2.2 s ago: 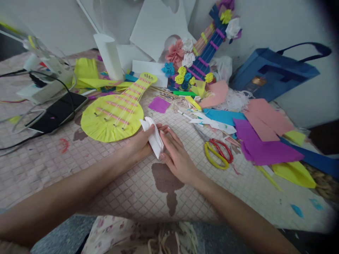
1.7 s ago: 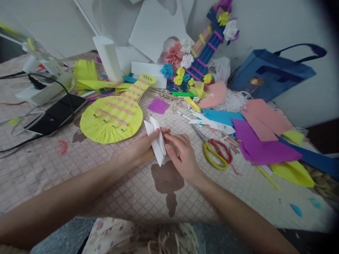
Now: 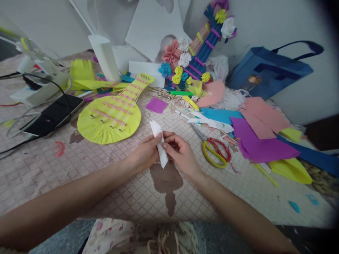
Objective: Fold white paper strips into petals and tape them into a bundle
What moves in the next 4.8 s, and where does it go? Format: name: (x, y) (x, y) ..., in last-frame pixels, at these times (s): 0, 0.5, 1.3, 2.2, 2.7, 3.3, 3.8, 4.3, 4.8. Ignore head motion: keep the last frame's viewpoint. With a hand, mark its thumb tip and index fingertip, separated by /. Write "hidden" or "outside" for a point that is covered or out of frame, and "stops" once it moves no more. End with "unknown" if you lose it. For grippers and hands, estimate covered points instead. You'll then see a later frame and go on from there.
folded white paper petal: (159, 144) (155, 142) (154, 132) (153, 139) (156, 144) (156, 142) (158, 149) (157, 145) (158, 144)
folded white paper petal: (202, 120) (202, 120) (202, 120) (202, 120) (198, 120) (181, 131) (162, 141) (162, 143) (163, 146)
folded white paper petal: (216, 124) (216, 124) (216, 124) (216, 124) (216, 124) (216, 124) (216, 124) (216, 124) (203, 117)
left hand: (162, 135)/(170, 135) (161, 131)/(167, 131) (158, 134)/(167, 134) (155, 130)/(160, 130) (162, 136)/(166, 137) (160, 134)/(165, 135) (158, 127)/(169, 140) (163, 135)/(166, 138) (165, 136)/(166, 137)
right hand: (164, 144)/(164, 145) (158, 151)/(157, 138) (162, 148)/(161, 129) (179, 135)/(176, 139) (203, 122)/(203, 121) (183, 127)/(183, 130) (161, 142)/(165, 146) (164, 139)/(166, 145) (206, 118)/(207, 118)

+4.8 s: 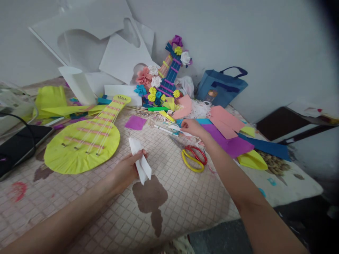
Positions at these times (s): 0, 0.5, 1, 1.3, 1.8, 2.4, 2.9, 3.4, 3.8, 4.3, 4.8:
folded white paper petal: (144, 162) (144, 162) (141, 160) (142, 160) (147, 164) (149, 168) stops
folded white paper petal: (179, 128) (178, 121) (154, 153) (155, 153) (151, 157) (151, 156) (151, 155) (152, 157) (151, 160) (148, 161) (147, 160)
left hand: (144, 153)/(145, 153) (144, 153)/(146, 153) (143, 153)/(145, 153) (143, 152)/(148, 151) (144, 152)/(150, 152) (147, 155)/(154, 155) (147, 155)/(155, 155) (148, 156)/(155, 158) (146, 154)/(157, 158) stops
right hand: (182, 129)/(182, 128) (179, 124)/(182, 125) (154, 150)/(157, 151) (155, 150)/(158, 152) (152, 153)/(155, 155) (154, 151)/(155, 154) (155, 150)/(157, 152) (154, 151)/(157, 153) (153, 154)/(155, 156) (152, 156)/(154, 158) (150, 157)/(153, 158)

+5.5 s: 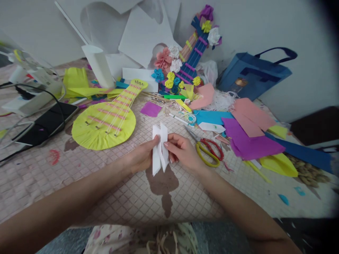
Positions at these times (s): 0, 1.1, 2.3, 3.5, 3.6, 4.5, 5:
folded white paper petal: (165, 145) (169, 147) (171, 150) (171, 152) (170, 153) (166, 156) (164, 154)
left hand: (159, 136)/(173, 152) (159, 137)/(172, 143) (159, 137)/(172, 146) (160, 138)/(171, 145) (160, 138)/(172, 145) (164, 139)/(172, 152) (163, 140)/(171, 138)

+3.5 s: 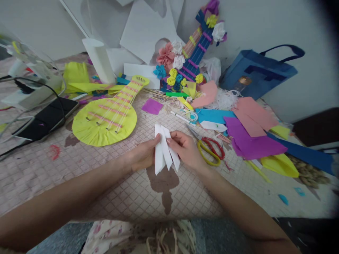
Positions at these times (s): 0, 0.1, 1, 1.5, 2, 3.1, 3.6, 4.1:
folded white paper petal: (159, 151) (159, 151) (160, 153) (158, 149) (157, 147) (159, 131) (164, 139) (163, 140)
folded white paper petal: (172, 150) (172, 150) (167, 154) (165, 151) (167, 141) hidden hidden hidden
left hand: (161, 135)/(172, 142) (161, 135)/(173, 142) (165, 137)/(174, 149) (164, 138)/(172, 136) (160, 134)/(169, 135) (161, 136)/(159, 121) (160, 143)/(167, 136) (158, 140)/(164, 137)

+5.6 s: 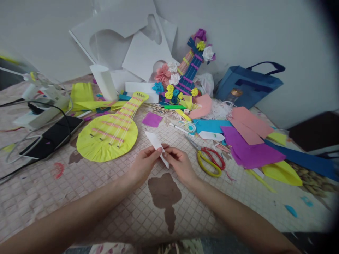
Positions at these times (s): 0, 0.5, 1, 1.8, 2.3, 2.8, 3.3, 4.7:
folded white paper petal: (158, 147) (167, 146) (168, 150) (162, 154) (164, 154) (164, 155) (158, 154) (159, 158)
left hand: (164, 149)/(168, 149) (166, 157)/(165, 165) (160, 158)/(161, 159) (153, 155)/(155, 155) (157, 157)/(157, 154) (157, 156)/(157, 154) (154, 155)/(156, 153) (156, 157)/(157, 162)
right hand: (163, 154)/(161, 155) (169, 150)/(164, 147) (166, 153)/(167, 150) (166, 156)/(166, 141) (177, 144)/(168, 135) (179, 143)/(167, 136) (162, 155)/(160, 154) (167, 153)/(162, 153)

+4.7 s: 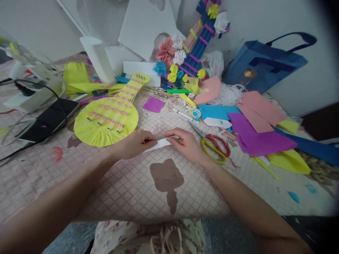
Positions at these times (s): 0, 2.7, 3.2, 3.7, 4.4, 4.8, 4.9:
folded white paper petal: (218, 123) (218, 123) (218, 123) (218, 123) (212, 122) (227, 122) (226, 121)
left hand: (157, 143)/(158, 148) (165, 137)/(158, 141) (164, 135)/(157, 139) unknown

